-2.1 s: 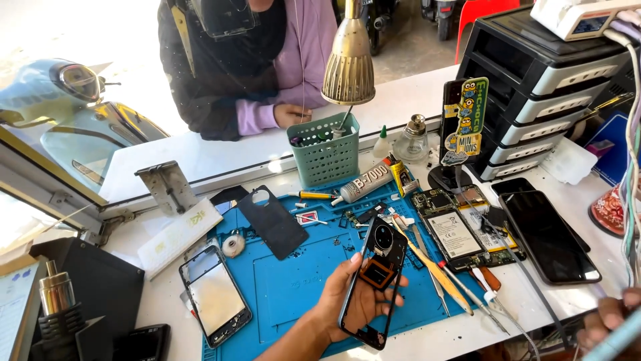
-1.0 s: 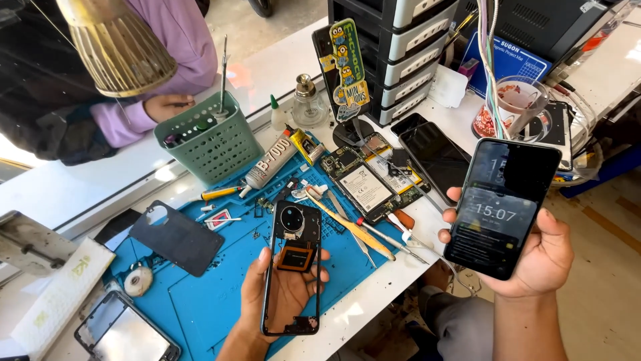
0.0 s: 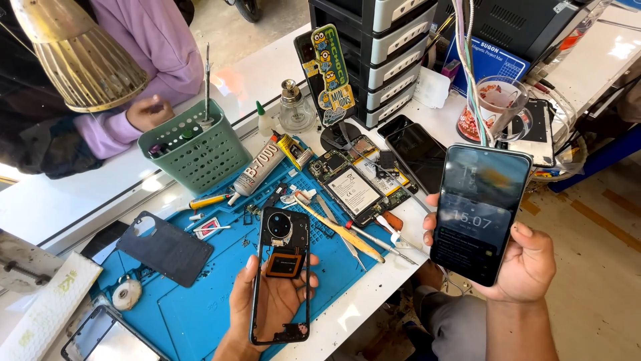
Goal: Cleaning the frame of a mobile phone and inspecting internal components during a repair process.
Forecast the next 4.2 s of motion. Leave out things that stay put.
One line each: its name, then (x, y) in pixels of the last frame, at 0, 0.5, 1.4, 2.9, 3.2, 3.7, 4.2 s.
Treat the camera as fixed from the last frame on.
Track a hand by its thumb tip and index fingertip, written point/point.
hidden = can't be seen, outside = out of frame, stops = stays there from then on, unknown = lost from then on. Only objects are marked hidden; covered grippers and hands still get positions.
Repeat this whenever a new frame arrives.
smartphone with clock lock screen: (479, 214) (480, 211) (500, 213) (508, 213) stops
right hand: (516, 228)/(450, 190) (512, 226)/(457, 184) (540, 223)/(472, 180) (553, 219)/(485, 172) (556, 219)/(490, 170) stops

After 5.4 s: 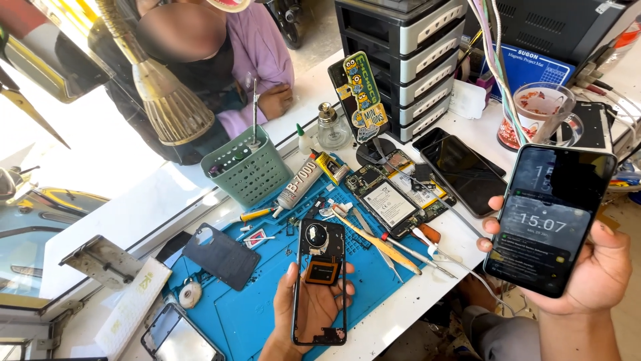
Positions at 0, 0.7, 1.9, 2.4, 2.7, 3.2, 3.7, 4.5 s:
black phone frame with round camera housing: (320, 282) (320, 282) (321, 281) (321, 282) (322, 281) (320, 282) (322, 283) (333, 295)
smartphone with clock lock screen: (548, 220) (558, 212) (557, 211) (565, 212) (564, 213) (550, 216) stops
left hand: (293, 263)/(340, 250) (294, 264)/(341, 249) (294, 264)/(340, 250) (294, 265)/(337, 247) (294, 263)/(340, 250) (294, 263)/(342, 250) (296, 267)/(341, 251) (310, 279)/(344, 252)
right hand: (599, 224)/(524, 179) (573, 203)/(536, 184) (580, 203)/(549, 183) (601, 215)/(541, 179) (618, 221)/(543, 174) (583, 209)/(526, 188) (593, 209)/(538, 188) (584, 205)/(535, 187)

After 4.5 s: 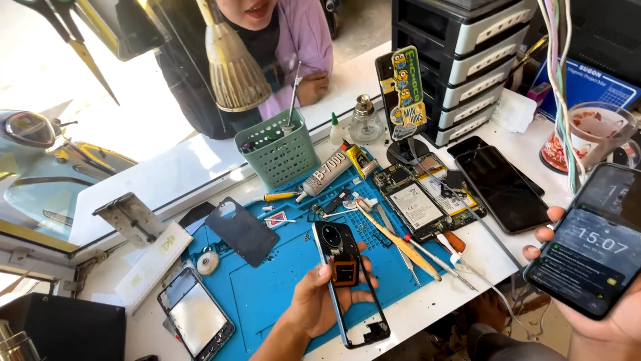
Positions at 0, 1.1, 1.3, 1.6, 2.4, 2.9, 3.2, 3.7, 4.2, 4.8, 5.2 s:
black phone frame with round camera housing: (350, 284) (360, 288) (359, 286) (355, 283) (356, 284) (340, 284) (337, 284) (338, 284) (331, 280) stops
smartphone with clock lock screen: (593, 240) (601, 240) (600, 239) (601, 250) (601, 239) (600, 240) (600, 240) (601, 240) (597, 235) (574, 217) (569, 222)
left hand: (330, 264)/(364, 244) (337, 271)/(374, 256) (334, 269)/(373, 255) (331, 262)/(371, 249) (330, 267)/(369, 252) (318, 264)/(365, 252) (314, 261)/(365, 251) (317, 266)/(361, 252) (316, 259)/(358, 249) (327, 264)/(357, 242) (325, 265)/(356, 245)
right hand: (635, 233)/(581, 207) outside/(595, 205) (639, 233)/(593, 207) (638, 231)/(581, 202) outside/(592, 207) outside/(589, 206) outside/(589, 206) outside/(590, 205) outside/(584, 193) (591, 266)/(564, 199) (571, 265)/(566, 217)

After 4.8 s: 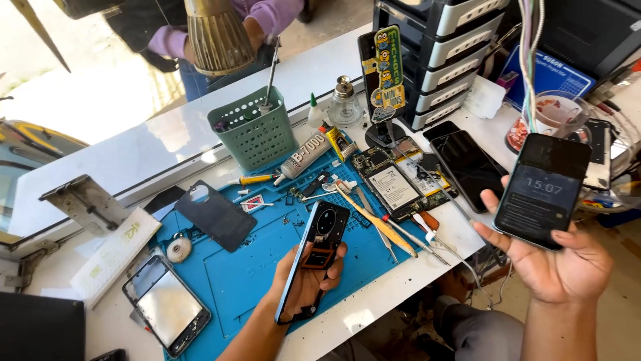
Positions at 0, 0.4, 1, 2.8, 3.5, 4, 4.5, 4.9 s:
black phone frame with round camera housing: (314, 262) (312, 264) (309, 260) (320, 247) (322, 276) (348, 263) (346, 261) (345, 252)
smartphone with clock lock screen: (542, 191) (535, 196) (605, 189) hidden hidden hidden hidden hidden
left hand: (309, 243)/(338, 222) (307, 244)/(337, 225) (302, 241)/(329, 223) (308, 238)/(332, 219) (313, 243)/(325, 239) (324, 239)/(321, 229) (323, 240)/(320, 227) (326, 257)/(328, 220)
right hand: (556, 233)/(533, 175) (535, 236)/(532, 193) (596, 218)/(610, 196) unknown

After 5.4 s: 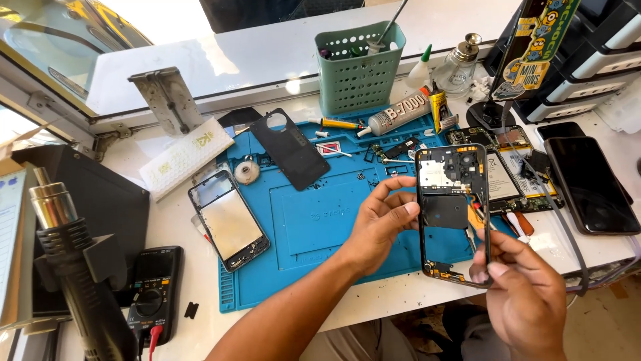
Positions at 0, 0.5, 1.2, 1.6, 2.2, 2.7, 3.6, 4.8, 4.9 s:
black phone frame with round camera housing: (454, 216) (443, 226) (399, 223) (404, 225) (410, 224) (416, 229) (407, 224) (410, 232) (411, 233)
yellow toothbrush: (476, 220) (476, 220) (476, 220) (456, 197) (440, 225) (437, 220) (494, 241) (489, 56) (490, 59)
left hand: (414, 206)/(414, 183) (410, 202)/(411, 205) (376, 184)/(419, 179) (384, 190)/(427, 184) (391, 192)/(418, 182) (394, 194)/(425, 185) (382, 187)/(419, 180) (389, 190)/(427, 189) (390, 190)/(428, 189)
right hand: (494, 266)/(486, 230) (485, 268)/(474, 239) (486, 232)/(486, 214) (455, 204)/(464, 198) (462, 273)/(456, 233) (459, 265)/(449, 226) (497, 275)/(499, 224) (495, 85)/(489, 70) (499, 86)/(489, 74)

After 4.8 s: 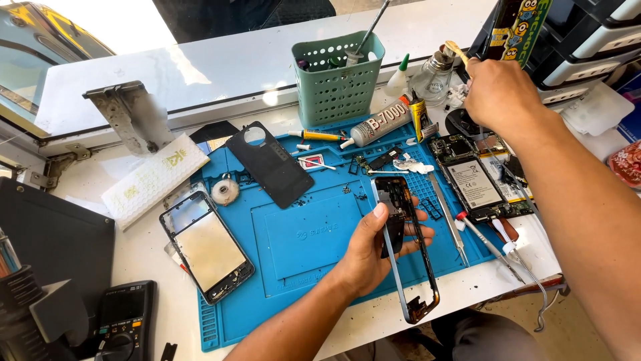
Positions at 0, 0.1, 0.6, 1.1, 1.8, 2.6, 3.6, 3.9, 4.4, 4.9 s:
black phone frame with round camera housing: (405, 248) (406, 249) (407, 250) (405, 249) (405, 249) (404, 249) (402, 246) (401, 245) (396, 242) (395, 238)
yellow toothbrush: (469, 65) (469, 68) (471, 69) (480, 61) (480, 54) (474, 67) (473, 70) (479, 69) (496, 79) (450, 250)
right hand: (476, 94)/(469, 79) (480, 94)/(469, 83) (484, 91)/(470, 75) (486, 78)/(479, 66) (486, 80)/(484, 68) (477, 88)/(476, 72) (476, 94)/(472, 86) (482, 87)/(478, 91) (505, 113)/(501, 84) (471, 288)/(458, 243)

